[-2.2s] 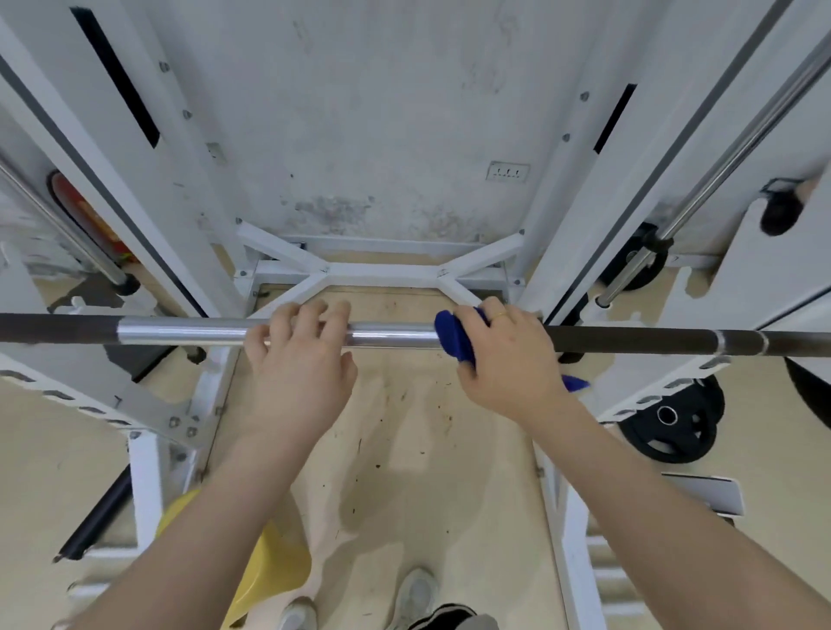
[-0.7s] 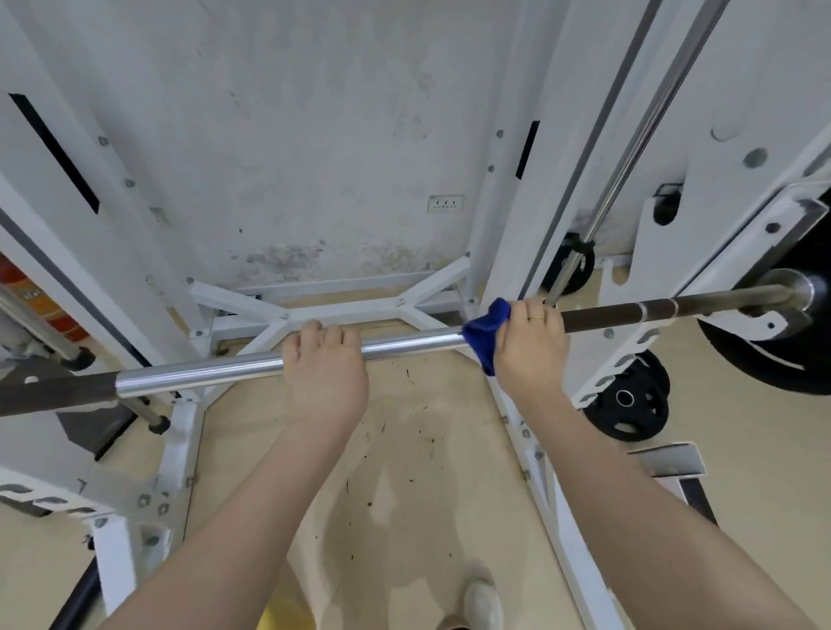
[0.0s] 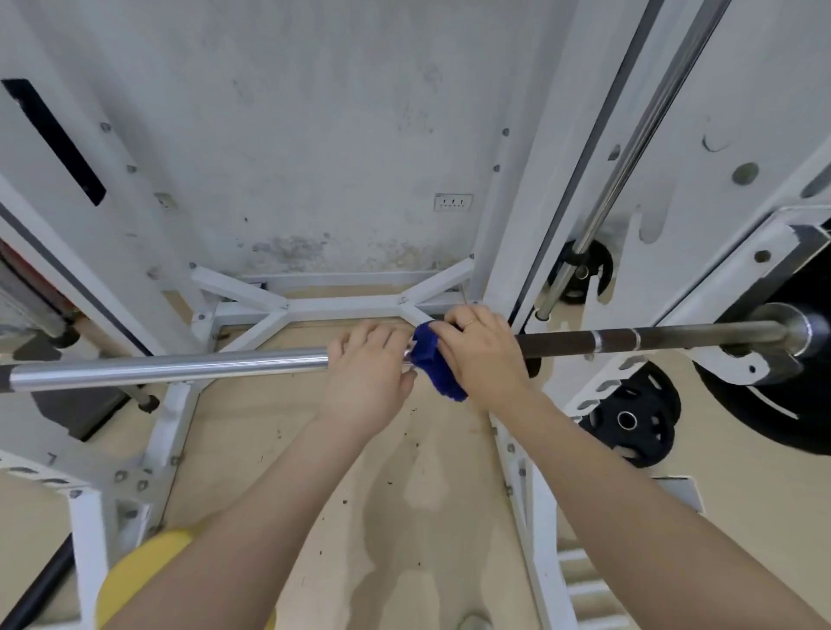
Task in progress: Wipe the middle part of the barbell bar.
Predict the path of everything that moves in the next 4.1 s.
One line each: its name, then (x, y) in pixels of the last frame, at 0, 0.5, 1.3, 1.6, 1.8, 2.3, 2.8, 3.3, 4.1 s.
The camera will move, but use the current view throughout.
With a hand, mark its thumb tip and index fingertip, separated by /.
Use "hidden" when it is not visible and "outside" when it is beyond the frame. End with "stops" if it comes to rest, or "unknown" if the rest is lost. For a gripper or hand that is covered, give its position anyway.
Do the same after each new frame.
blue cleaning cloth: (435, 360) (475, 371) (496, 348) (598, 355) (557, 325) (587, 322) (668, 264) (604, 347) (616, 357)
left hand: (413, 356)/(411, 321) (421, 349)/(421, 331) (410, 376)/(415, 356) (404, 380)/(414, 358) (452, 383)/(453, 351) (579, 343)/(569, 318) (566, 351)/(558, 331) (563, 346)/(555, 332) (570, 341)/(560, 327)
right hand: (443, 338)/(441, 333) (474, 328)/(486, 340) (503, 314)/(506, 312) (608, 302)/(606, 301) (566, 326)/(568, 325) (607, 357)/(608, 337) (726, 219)/(706, 212) (602, 372)/(581, 329) (612, 371)/(591, 353)

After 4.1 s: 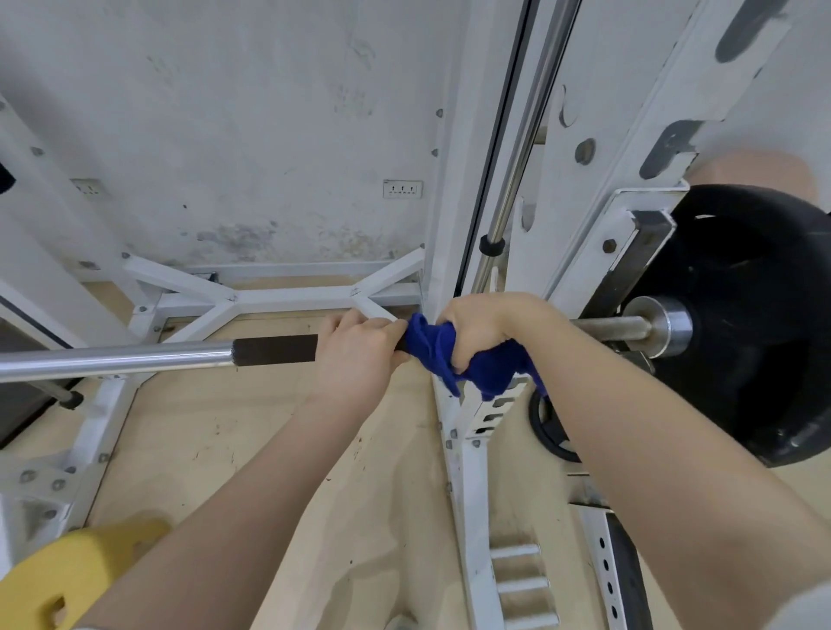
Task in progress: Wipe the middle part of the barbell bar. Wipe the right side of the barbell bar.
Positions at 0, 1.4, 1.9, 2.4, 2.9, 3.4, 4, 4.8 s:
blue cleaning cloth: (467, 359) (466, 316) (527, 321) (555, 340) outside outside outside outside
left hand: (407, 342)/(402, 326) (397, 349)/(386, 287) (400, 361)/(401, 322) (510, 360)/(520, 315) (688, 383)/(696, 334) (717, 325)/(736, 276) outside outside
right hand: (457, 374)/(445, 354) (467, 318)/(470, 313) (535, 345)/(539, 314) (565, 335)/(564, 326) outside outside outside outside/(815, 295)

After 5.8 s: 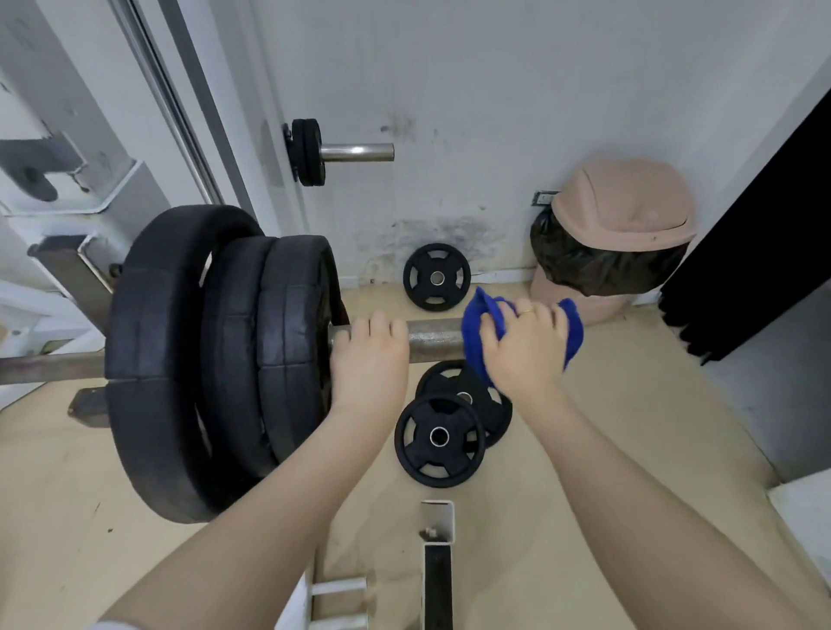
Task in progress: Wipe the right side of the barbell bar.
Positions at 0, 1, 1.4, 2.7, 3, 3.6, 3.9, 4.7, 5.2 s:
blue cleaning cloth: (509, 327) (544, 346) (464, 356) (426, 336) (422, 353) (489, 358) (520, 361) (546, 364) (414, 394)
left hand: (383, 345)/(387, 330) (406, 372)/(413, 343) (408, 347)/(417, 322) (370, 350)/(372, 344) (372, 353)/(368, 338) unknown
right hand: (489, 314)/(499, 317) (595, 323)/(564, 321) (496, 331)/(465, 332) (425, 322)/(437, 290) (437, 332)/(422, 309) unknown

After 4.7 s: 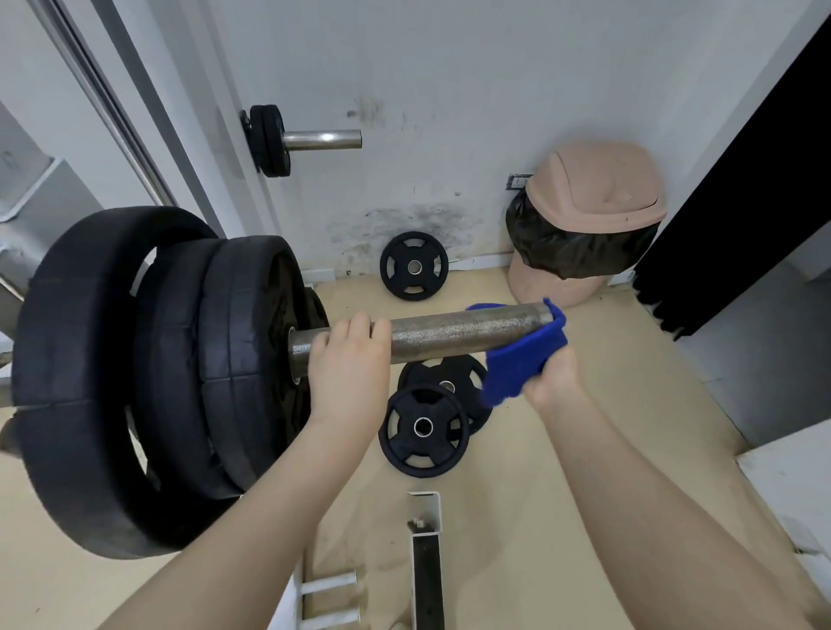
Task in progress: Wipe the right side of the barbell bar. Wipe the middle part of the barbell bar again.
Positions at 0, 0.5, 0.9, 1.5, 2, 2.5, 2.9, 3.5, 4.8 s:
blue cleaning cloth: (522, 356) (387, 397) (344, 432) outside outside outside outside outside outside
left hand: (359, 386)/(370, 353) (361, 361)/(374, 318) (300, 375)/(348, 338) outside outside outside outside outside outside
right hand: (539, 314)/(525, 314) (402, 368)/(385, 363) (351, 390)/(336, 383) outside outside outside outside outside outside

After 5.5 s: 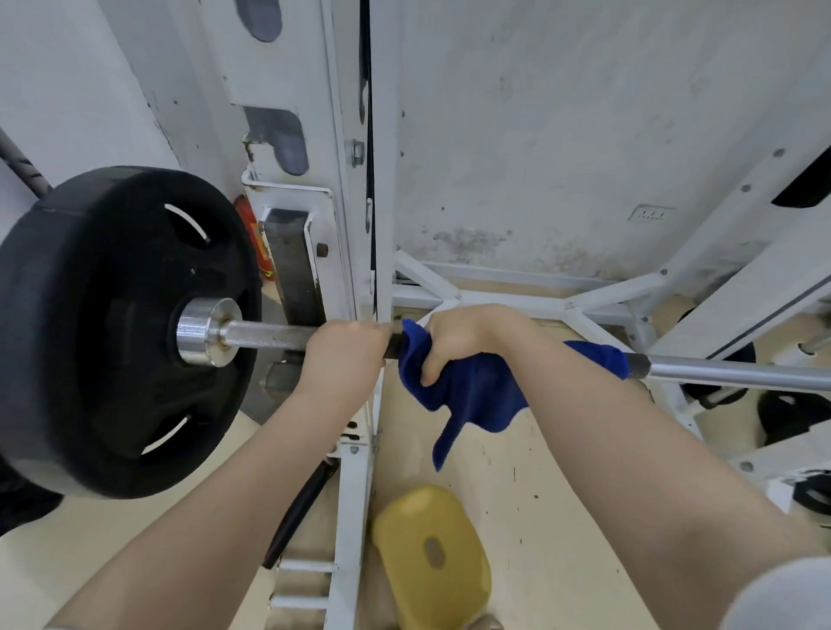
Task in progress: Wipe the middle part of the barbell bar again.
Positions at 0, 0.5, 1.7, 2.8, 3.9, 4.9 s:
blue cleaning cloth: (480, 379) (556, 367) (430, 385) (425, 380) (433, 380) (456, 362)
left hand: (372, 344)/(381, 331) (373, 347)/(381, 339) (379, 344)/(364, 331) (361, 340)/(362, 344) stops
right hand: (422, 381)/(424, 373) (470, 367)/(441, 320) (384, 310)/(399, 328) (372, 368)/(393, 360) (389, 375)/(390, 360) (416, 373)/(423, 351)

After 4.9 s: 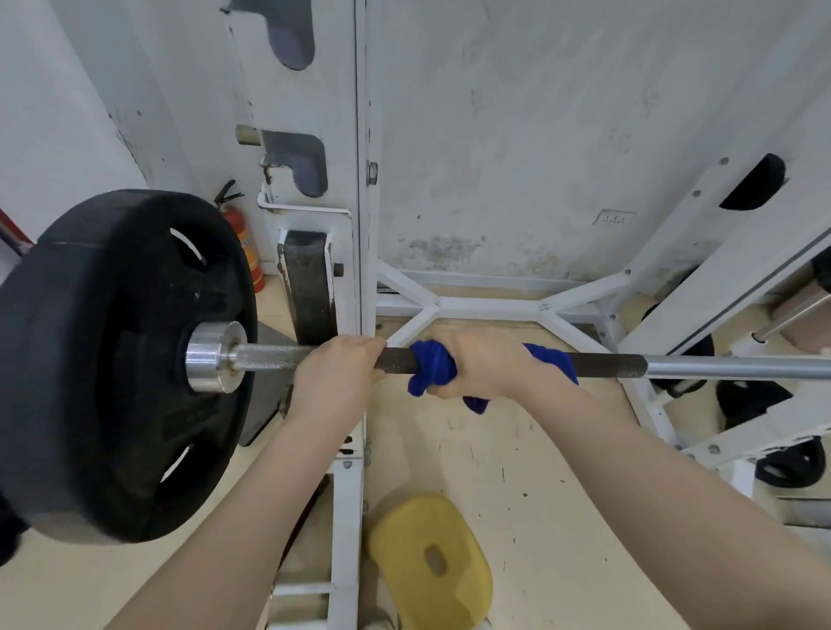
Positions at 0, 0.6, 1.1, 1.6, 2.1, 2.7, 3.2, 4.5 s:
blue cleaning cloth: (467, 372) (494, 371) (504, 367) (546, 380) (608, 384) (638, 377) (613, 376) (442, 376)
left hand: (384, 358)/(377, 355) (392, 389)/(393, 337) (454, 359)/(444, 346) (449, 359)/(452, 336) (506, 359)/(511, 339) (499, 360)/(504, 345) (491, 376)/(496, 363) (360, 359)/(363, 324)
right hand: (429, 385)/(434, 363) (450, 372)/(481, 348) (507, 337)/(510, 349) (557, 346)/(558, 356) (617, 332)/(612, 354) (563, 340)/(556, 349) (533, 343)/(539, 365) (464, 327)/(478, 348)

